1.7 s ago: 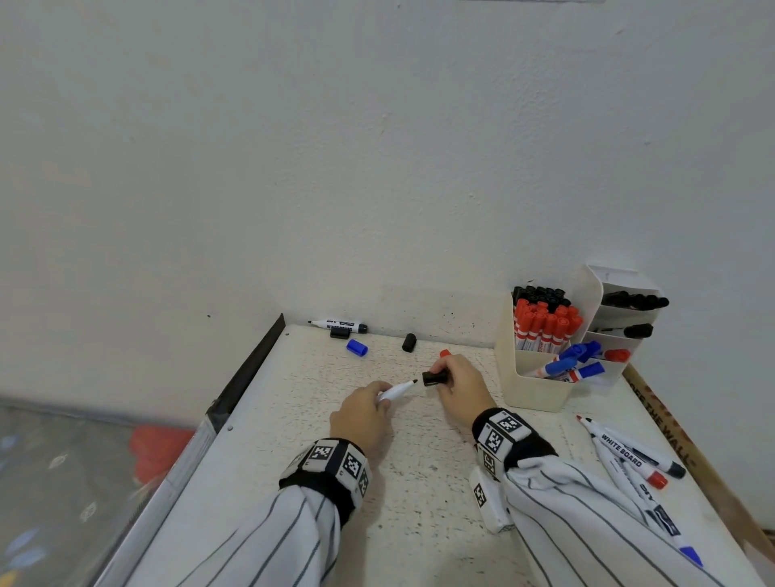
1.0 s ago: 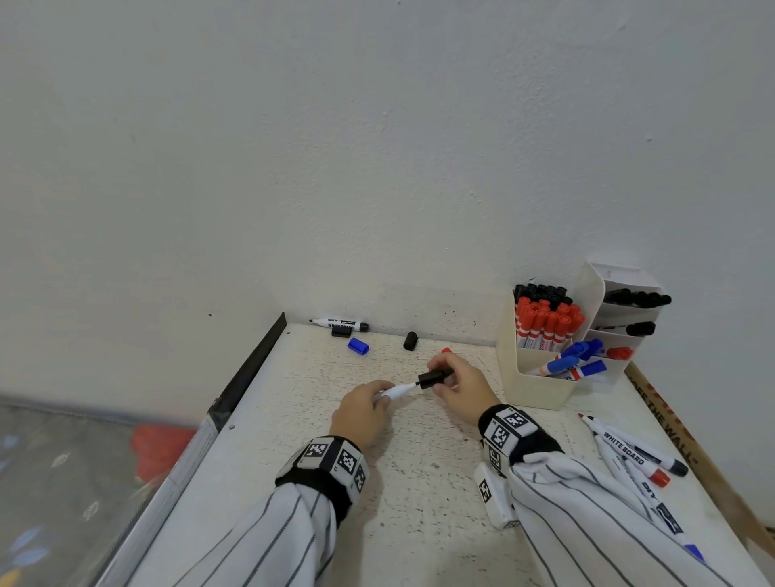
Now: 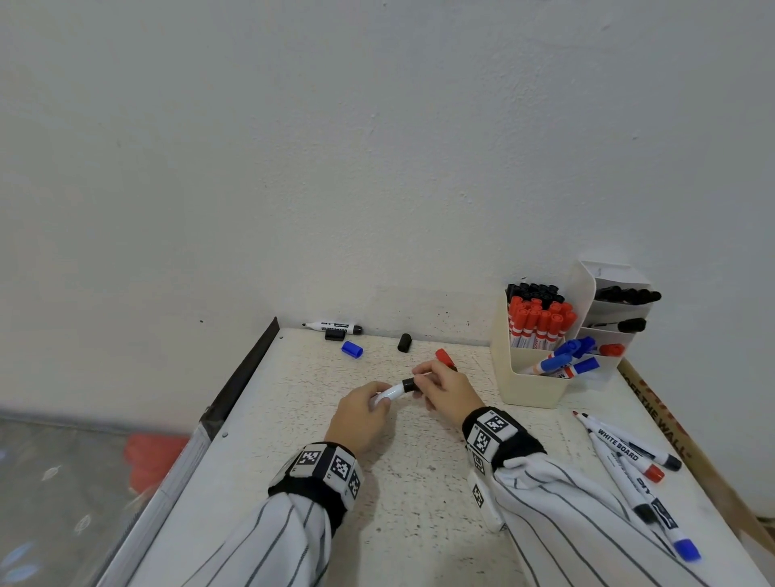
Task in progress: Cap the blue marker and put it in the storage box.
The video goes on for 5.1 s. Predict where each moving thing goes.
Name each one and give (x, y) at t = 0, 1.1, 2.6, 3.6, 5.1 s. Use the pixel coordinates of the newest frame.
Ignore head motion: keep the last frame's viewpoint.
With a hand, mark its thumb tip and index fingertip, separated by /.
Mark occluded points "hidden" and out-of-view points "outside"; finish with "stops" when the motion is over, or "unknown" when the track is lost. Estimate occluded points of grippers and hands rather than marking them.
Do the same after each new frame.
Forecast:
black whiteboard marker: (392, 392) (402, 402) (499, 413) (544, 419) (616, 321)
black marker cap: (411, 385) (419, 395) (516, 408) (550, 417) (633, 319)
left hand: (388, 396)/(394, 386) (412, 399)/(414, 410) (512, 407)/(500, 427) (549, 412)/(548, 438) (600, 460)/(575, 446)
right hand: (415, 378)/(411, 377) (415, 369)/(421, 385) (517, 367)/(523, 395) (553, 376)/(554, 404) (638, 327)/(629, 321)

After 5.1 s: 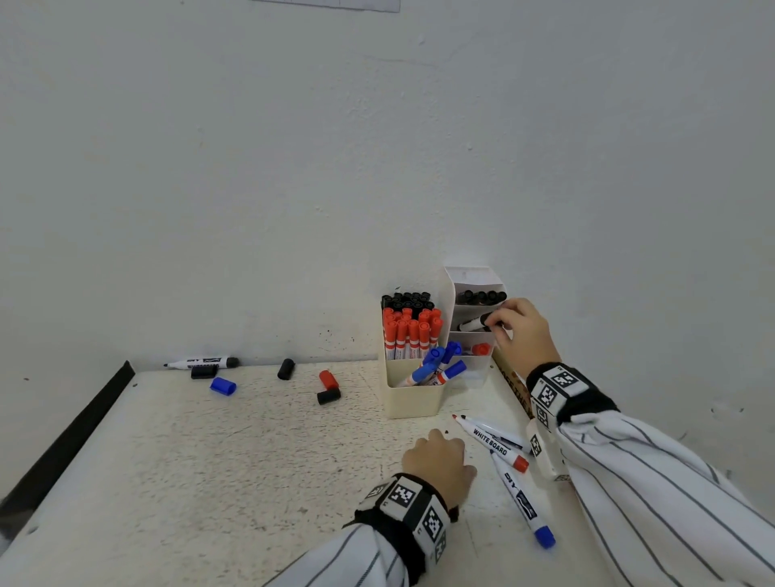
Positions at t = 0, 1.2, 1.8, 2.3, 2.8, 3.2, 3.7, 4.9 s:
black whiteboard marker: hidden (343, 457) (241, 437) (245, 438) (245, 435) (252, 432) (256, 455) (270, 492)
black marker cap: (328, 396) (328, 396) (328, 396) (335, 409) (307, 406) (309, 410) (309, 414) (325, 460)
left hand: (470, 463)/(451, 452) (345, 433)/(348, 432) (244, 440)/(249, 430) (247, 438)/(255, 425) (250, 436)/(258, 417) (257, 436)/(267, 411) (268, 450)/(278, 425) (294, 482)/(297, 453)
right hand: (494, 327)/(487, 322) (483, 344)/(475, 321) (336, 387)/(324, 387) (324, 413)/(327, 407) (301, 415)/(282, 401) (305, 416)/(291, 401) (304, 425)/(302, 405) (317, 437)/(319, 460)

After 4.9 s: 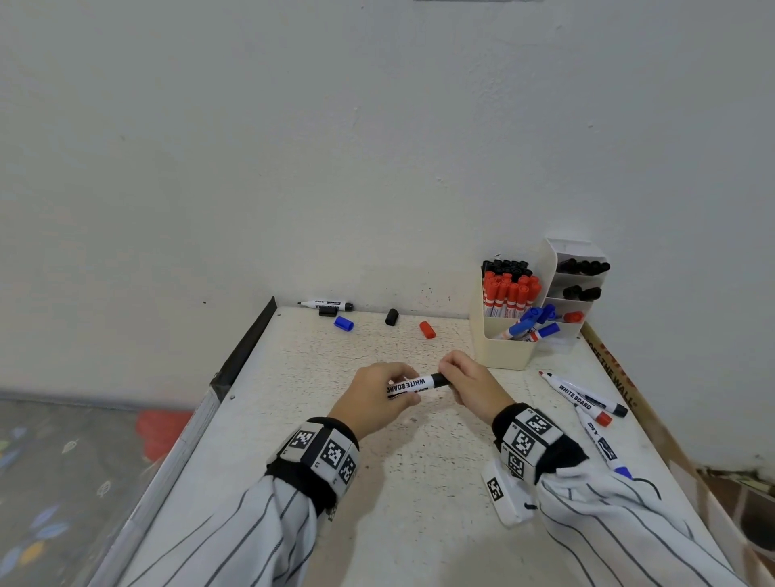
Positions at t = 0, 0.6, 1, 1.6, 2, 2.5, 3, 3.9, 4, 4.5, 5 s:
black whiteboard marker: (413, 385) (436, 382) (442, 379) (467, 383) (590, 354) (612, 338) (583, 288) (565, 292) (565, 292) hidden hidden
black marker cap: (441, 379) (449, 381) (453, 378) (472, 383) (617, 337) (642, 326) (604, 287) (574, 290) (570, 290) hidden hidden
blue whiteboard marker: (602, 443) (602, 443) (602, 443) (602, 443) (602, 443) (575, 466) (510, 414) (441, 398) (436, 394) (381, 352) (312, 351)
left hand: (421, 388)/(421, 370) (443, 378)/(424, 395) (450, 374)/(432, 394) (474, 380)/(469, 403) (565, 395)/(561, 378) (599, 449)/(585, 441) (517, 424)/(506, 397) (448, 399)/(437, 381) (444, 393)/(433, 377) (376, 354)/(381, 365) (309, 352)/(309, 352)
right hand: (436, 360)/(438, 377) (449, 357)/(457, 374) (455, 352)/(463, 372) (473, 363)/(475, 379) (611, 337)/(609, 321) (641, 330)/(636, 313) (603, 293)/(603, 280) (564, 291)/(576, 289) (566, 292)/(574, 292) (559, 292)/(555, 302) (388, 322)/(380, 320)

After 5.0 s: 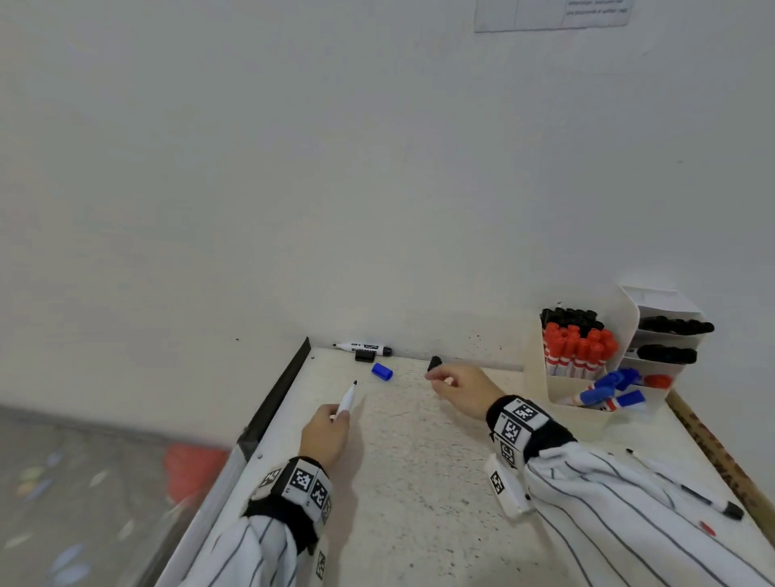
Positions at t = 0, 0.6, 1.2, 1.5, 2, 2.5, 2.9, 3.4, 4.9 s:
blue whiteboard marker: (345, 402) (335, 405) (397, 412) (434, 432) (490, 440) (508, 444) (530, 446) (539, 451) (636, 378)
blue marker cap: (381, 372) (386, 389) (423, 389) (460, 419) (500, 430) (523, 433) (533, 437) (538, 443) (644, 377)
left hand: (343, 409)/(343, 407) (331, 409)/(334, 408) (400, 410)/(400, 400) (441, 440)/(440, 415) (488, 431)/(493, 457) (516, 437)/(507, 475) (531, 436)/(527, 472) (533, 434)/(534, 474) (473, 395)/(476, 382)
right hand: (433, 379)/(423, 375) (383, 398)/(383, 393) (422, 394)/(415, 377) (455, 404)/(462, 415) (492, 403)/(503, 426) (517, 407)/(533, 429) (526, 408)/(539, 431) (526, 416)/(538, 437) (642, 384)/(646, 368)

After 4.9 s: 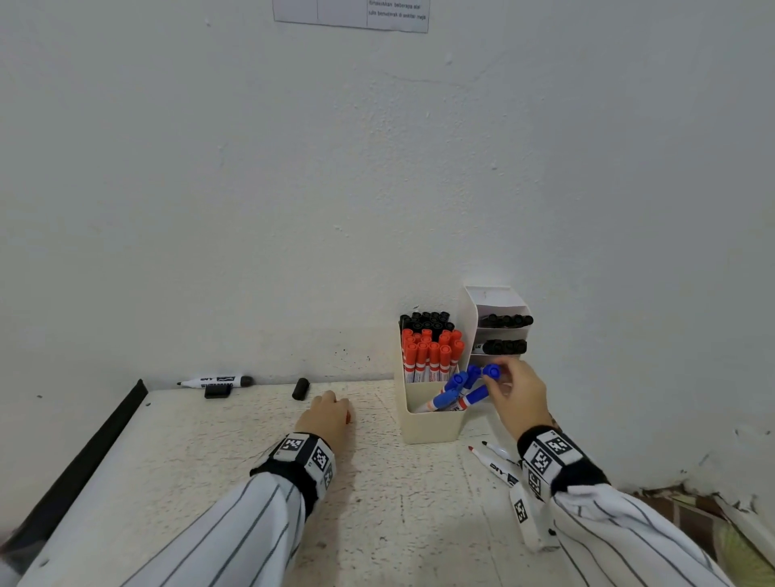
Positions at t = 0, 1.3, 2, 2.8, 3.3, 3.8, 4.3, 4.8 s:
red whiteboard marker: (494, 467) (404, 459) (336, 519) (341, 527) (353, 547) (335, 552) (339, 575) (357, 557)
red marker cap: hidden (347, 477) (295, 540) (297, 545) (294, 570) hidden hidden hidden
left hand: (340, 416)/(345, 400) (359, 484)/(355, 442) (306, 479)/(301, 529) (304, 486)/(312, 532) (331, 512)/(318, 549) (299, 478)/(295, 546) (304, 490)/(300, 563) (335, 483)/(330, 534)
right hand: (489, 378)/(491, 362) (404, 462)/(390, 450) (326, 533)/(308, 499) (325, 540)/(322, 518) (328, 557)/(326, 527) (304, 576)/(317, 550) outside/(329, 572) (326, 557)/(339, 545)

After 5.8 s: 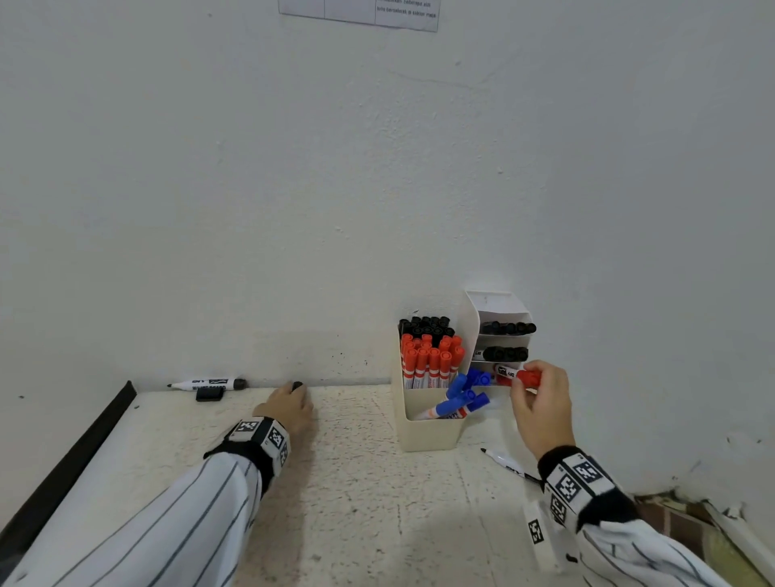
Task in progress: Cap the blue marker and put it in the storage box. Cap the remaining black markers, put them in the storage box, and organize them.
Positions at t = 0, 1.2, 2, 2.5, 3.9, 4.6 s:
red marker cap: (529, 378) (501, 383) stops
black whiteboard marker: (511, 466) hidden hidden (489, 483) (301, 520) (305, 554)
black marker cap: (297, 386) (309, 434) (305, 458) (290, 489) (233, 549) outside
bunch of blue markers: (461, 395) (451, 390) (416, 391) stops
left hand: (307, 397)/(301, 387) (315, 429)/(314, 422) (312, 454)/(312, 440) (303, 481)/(299, 467) (258, 526)/(265, 513) (257, 532)/(266, 582)
right hand: (517, 380)/(524, 365) (458, 405)/(461, 378) (459, 399)/(446, 375) (471, 475)/(495, 482) (286, 536)/(283, 502) (275, 577)/(283, 554)

